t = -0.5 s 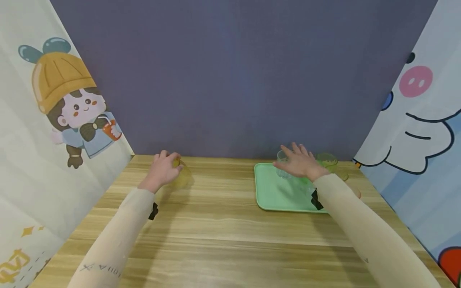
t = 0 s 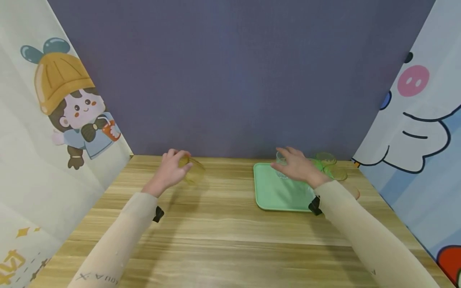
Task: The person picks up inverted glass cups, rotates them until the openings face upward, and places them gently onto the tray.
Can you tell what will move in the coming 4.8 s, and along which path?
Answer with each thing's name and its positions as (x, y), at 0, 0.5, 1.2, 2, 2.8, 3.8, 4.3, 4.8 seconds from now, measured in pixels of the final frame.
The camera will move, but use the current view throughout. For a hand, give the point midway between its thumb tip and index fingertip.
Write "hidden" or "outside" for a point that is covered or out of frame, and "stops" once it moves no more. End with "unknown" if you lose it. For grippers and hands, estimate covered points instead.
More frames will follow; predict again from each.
amber glass cup: (192, 170) (210, 160) (231, 151) (248, 153) (255, 153) (269, 153) (276, 152) (281, 150)
left hand: (192, 160) (208, 150) (226, 142) (239, 146) (245, 149) (258, 160) (262, 166) (269, 174)
right hand: (277, 156) (278, 146) (269, 140) (262, 147) (266, 145) (270, 146) (275, 146) (279, 143)

